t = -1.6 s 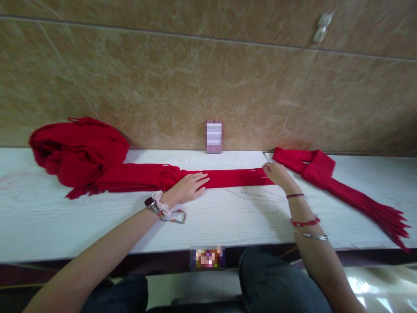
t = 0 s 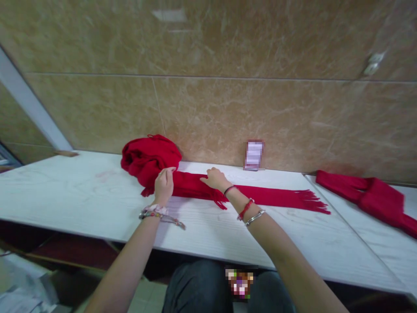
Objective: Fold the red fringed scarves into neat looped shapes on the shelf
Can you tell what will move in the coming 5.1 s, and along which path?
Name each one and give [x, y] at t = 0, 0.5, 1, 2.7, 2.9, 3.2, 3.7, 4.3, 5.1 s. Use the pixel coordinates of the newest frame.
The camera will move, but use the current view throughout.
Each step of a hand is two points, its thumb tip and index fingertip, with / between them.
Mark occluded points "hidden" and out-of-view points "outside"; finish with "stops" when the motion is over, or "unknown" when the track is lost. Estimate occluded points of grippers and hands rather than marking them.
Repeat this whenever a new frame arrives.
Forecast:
red fringed scarf: [202, 187] [199, 187] [201, 186] [240, 190] [243, 188] [239, 191] [238, 188] [231, 187] [231, 188]
left hand: [169, 170]/[176, 170] [169, 171]/[177, 169] [171, 171]/[177, 169] [189, 187]/[186, 178] [183, 188]/[181, 180] [180, 185]/[182, 174] [220, 185]/[221, 177] [285, 207]/[287, 198] [279, 211]/[284, 203]
right hand: [200, 179]/[206, 176] [203, 179]/[204, 176] [205, 178]/[203, 176] [282, 191]/[278, 191] [289, 186]/[285, 185] [289, 193]/[286, 193] [296, 189]/[293, 190] [295, 194]/[291, 188] [336, 211]/[338, 213]

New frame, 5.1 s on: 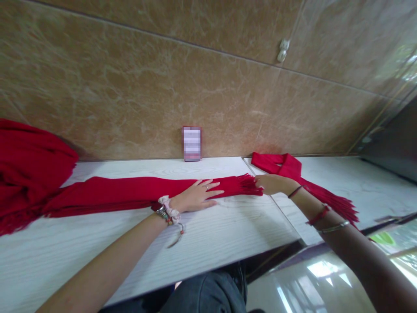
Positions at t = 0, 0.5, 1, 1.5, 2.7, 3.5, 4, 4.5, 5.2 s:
right hand: [264, 189]/[265, 190] [242, 187]/[237, 188] [244, 180]/[239, 181] [248, 177]/[243, 178] [252, 184]/[252, 186] [250, 182]/[249, 186] [250, 182]/[250, 185] [255, 181]/[256, 185] [250, 179]/[246, 181]

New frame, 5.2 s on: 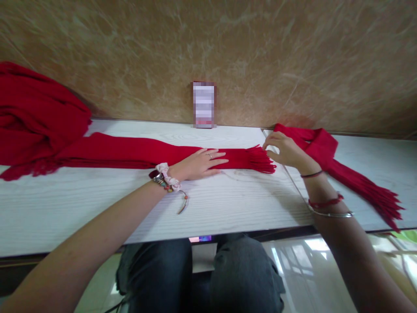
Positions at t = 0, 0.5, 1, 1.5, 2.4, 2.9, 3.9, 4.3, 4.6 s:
left hand: [221, 173]/[228, 162] [221, 173]/[228, 162] [221, 173]/[228, 162] [221, 173]/[228, 162] [221, 173]/[228, 161] [222, 172]/[225, 157] [208, 161]/[225, 157] [209, 165]/[226, 160] [214, 170]/[226, 163]
right hand: [267, 153]/[261, 155] [274, 159]/[270, 161] unknown

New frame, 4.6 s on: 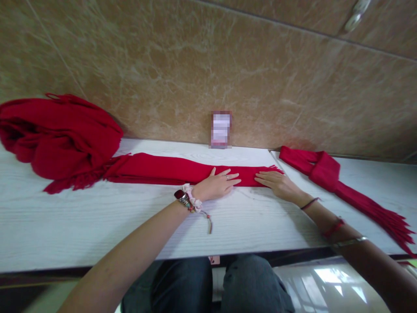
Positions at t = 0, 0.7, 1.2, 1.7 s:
red fringed scarf: [192, 172] [196, 173] [196, 172] [203, 176]
left hand: [232, 188]/[241, 181] [236, 188]/[236, 174] [236, 189]/[235, 174] [134, 166]/[133, 159]
right hand: [268, 182]/[254, 180] [249, 176]/[243, 166] [265, 169]/[261, 160] [235, 183]/[229, 173]

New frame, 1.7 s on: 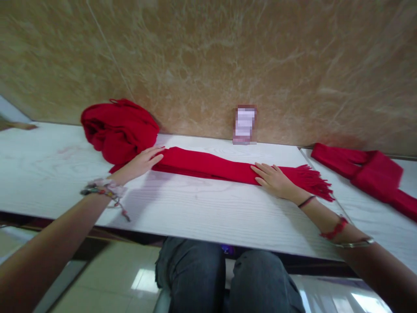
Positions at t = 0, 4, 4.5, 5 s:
red fringed scarf: [225, 170] [181, 176] stops
right hand: [257, 179]/[250, 168] [247, 178]/[229, 177] [252, 180]/[230, 180] [257, 182]/[228, 182]

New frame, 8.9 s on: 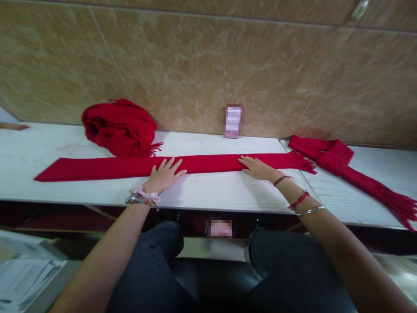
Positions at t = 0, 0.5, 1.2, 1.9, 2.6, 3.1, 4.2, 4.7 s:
left hand: [185, 171]/[182, 161] [190, 161]/[193, 154] [190, 159]/[193, 154] [187, 153]/[190, 148] [194, 175]/[195, 163] [197, 171]/[198, 162] [221, 174]/[226, 168] [211, 150]/[214, 157]
right hand: [241, 170]/[236, 160] [242, 170]/[237, 160] [225, 162]/[222, 161] [198, 159]/[196, 163] [244, 156]/[245, 147] [265, 164]/[260, 157] [270, 153]/[270, 152] [235, 151]/[226, 147]

